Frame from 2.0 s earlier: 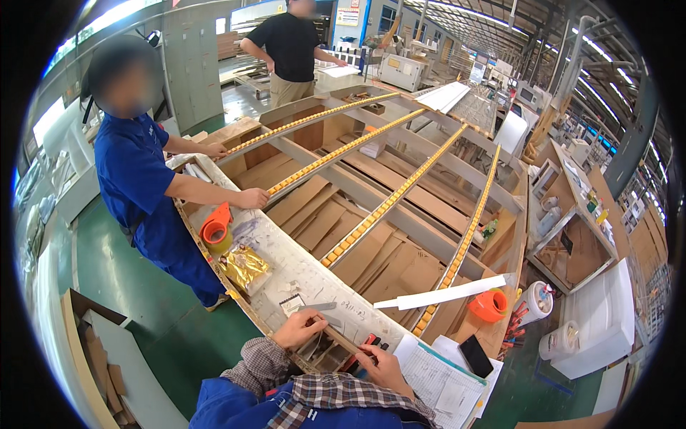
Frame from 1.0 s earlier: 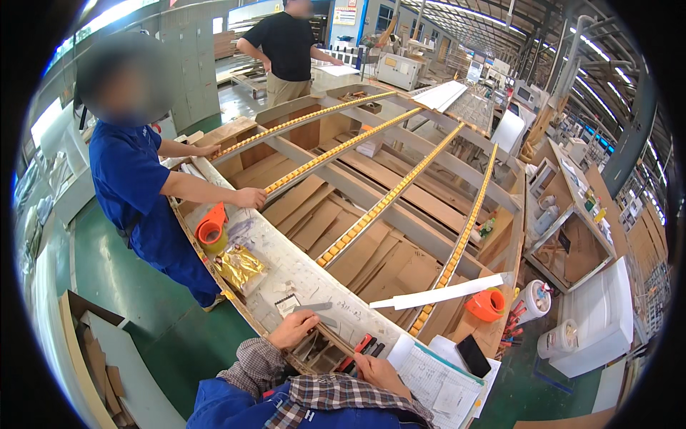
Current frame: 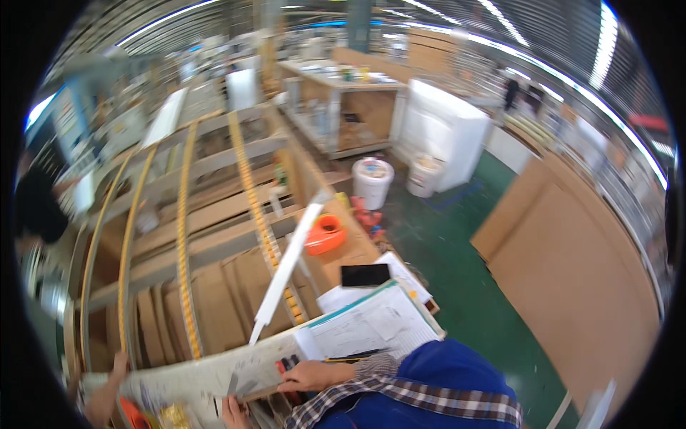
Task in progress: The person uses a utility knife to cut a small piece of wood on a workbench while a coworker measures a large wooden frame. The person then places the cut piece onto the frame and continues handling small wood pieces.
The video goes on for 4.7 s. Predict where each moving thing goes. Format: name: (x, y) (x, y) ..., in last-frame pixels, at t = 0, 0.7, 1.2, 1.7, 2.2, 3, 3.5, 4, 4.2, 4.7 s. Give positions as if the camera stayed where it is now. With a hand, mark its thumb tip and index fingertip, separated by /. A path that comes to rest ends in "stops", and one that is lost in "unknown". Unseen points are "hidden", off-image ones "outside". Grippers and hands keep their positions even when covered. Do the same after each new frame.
brown folded sandpaper sheet: (260, 394) (255, 395) (265, 393) (275, 390) stops
left hand: (233, 392)/(233, 388) (227, 402)/(223, 396) (233, 394)/(239, 395) (239, 389)/(242, 392) (246, 388)/(240, 390) (244, 387)/(244, 390) (240, 389)/(237, 386) stops
right hand: (281, 389)/(293, 386) (278, 387)/(294, 386) (285, 386)/(290, 382) (295, 388)/(290, 372) (301, 395)/(288, 378) (302, 392)/(290, 377) (303, 395)/(285, 374) (302, 390)/(291, 376) stops

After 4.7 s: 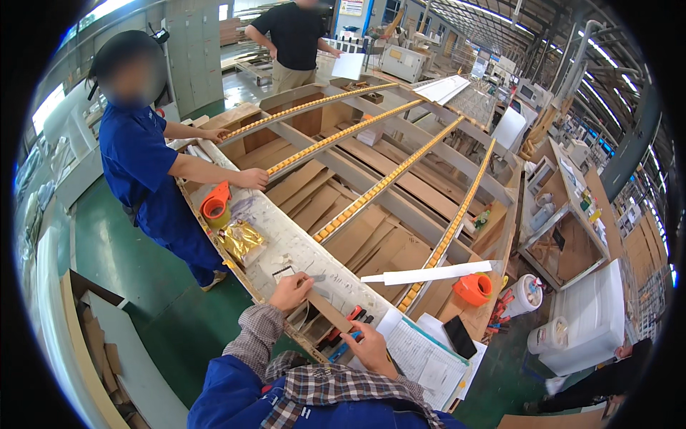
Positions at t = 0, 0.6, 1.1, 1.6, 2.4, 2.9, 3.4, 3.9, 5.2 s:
brown folded sandpaper sheet: (329, 312) (317, 308) (311, 305) (309, 304) (307, 304) (309, 305) (318, 311) stops
left hand: (312, 282)/(309, 284) (300, 275)/(300, 279) (300, 272)/(300, 278) (297, 272)/(298, 278) (297, 271)/(298, 277) (298, 272)/(298, 277) (301, 277)/(300, 281) (316, 285)/(310, 284) (306, 279)/(308, 278)
right hand: (342, 336)/(350, 321) (357, 338)/(364, 325) (450, 342)/(464, 333) (445, 347)/(463, 335) (443, 347)/(464, 332) (444, 348)/(464, 331) (423, 329)/(439, 315) (341, 333)/(343, 322) (344, 333)/(338, 327)

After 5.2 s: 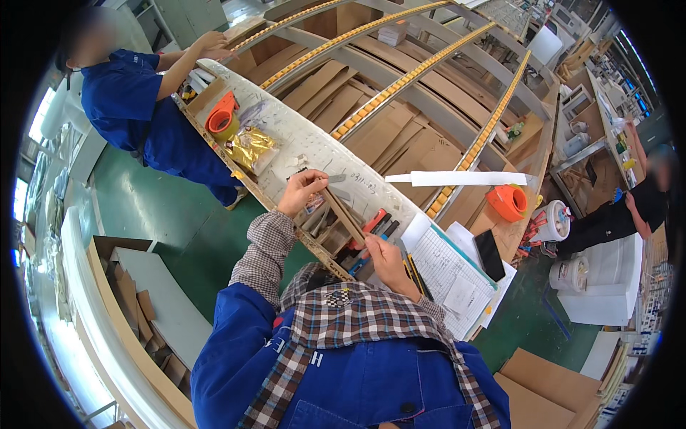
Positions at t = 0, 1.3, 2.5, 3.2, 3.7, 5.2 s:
right hand: (368, 240)/(361, 234) (368, 239)/(368, 232) (375, 235)/(377, 225) (376, 236)/(380, 233) (381, 233)/(386, 229) (376, 239)/(374, 231)

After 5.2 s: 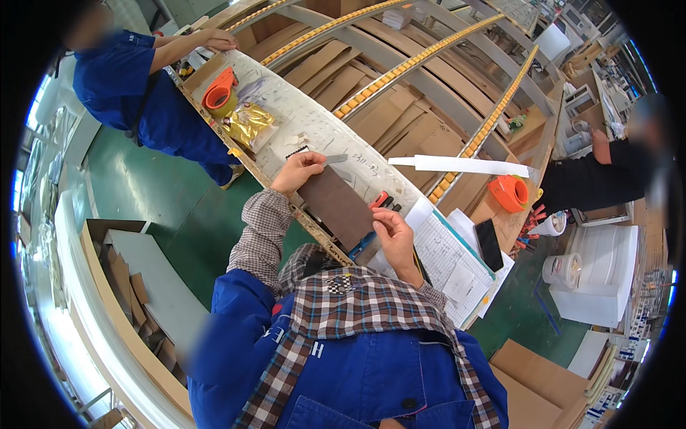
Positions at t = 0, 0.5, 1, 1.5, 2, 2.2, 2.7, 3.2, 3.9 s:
left hand: (322, 167)/(326, 162) (309, 176)/(310, 174) (298, 205)/(298, 181) (302, 206)/(301, 182) (297, 206)/(299, 174) stops
right hand: (375, 223)/(374, 215) (369, 225)/(368, 212) (367, 226)/(366, 215) (369, 224)/(367, 214) (362, 231)/(361, 222) (355, 248)/(354, 244) (356, 242)/(354, 250) (366, 237)/(361, 241) (371, 231)/(365, 236)

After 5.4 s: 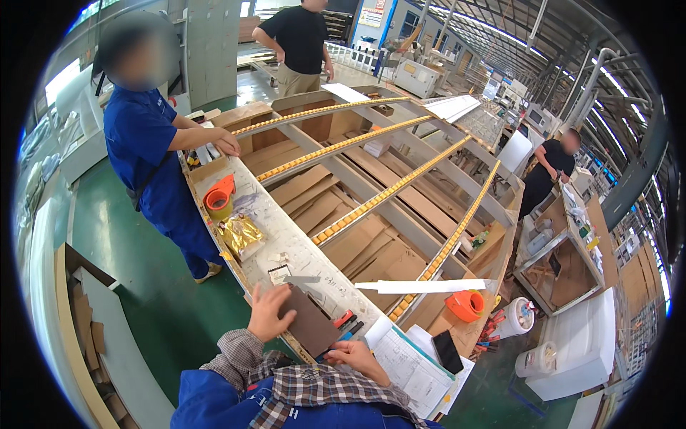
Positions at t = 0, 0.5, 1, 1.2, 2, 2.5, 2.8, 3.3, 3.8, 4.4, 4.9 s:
left hand: (291, 313)/(289, 293) (326, 336)/(326, 311) stops
right hand: (331, 352)/(325, 347) (328, 351)/(323, 349) (327, 352)/(323, 349) (327, 353)/(323, 349) (309, 357)/(318, 362) (310, 349)/(313, 359) stops

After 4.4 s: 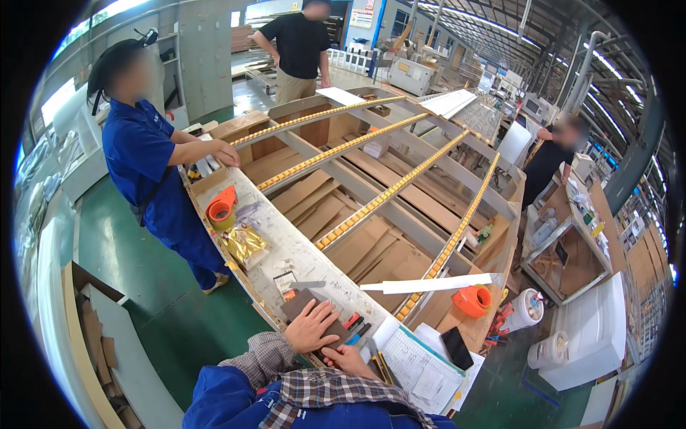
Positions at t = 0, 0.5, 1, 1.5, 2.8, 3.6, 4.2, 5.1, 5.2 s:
left hand: (337, 337)/(336, 313) (337, 338)/(336, 314) (336, 337)/(335, 314) (318, 322)/(330, 299) (323, 327)/(334, 312) (326, 324)/(336, 313) (300, 305)/(301, 287) (301, 304)/(293, 284) (301, 303)/(293, 285)
right hand: (323, 349)/(326, 357) (322, 349)/(325, 358) (322, 349)/(324, 358) (322, 349)/(322, 357) (325, 348)/(325, 356) (328, 347)/(331, 355) (340, 341)/(340, 345) stops

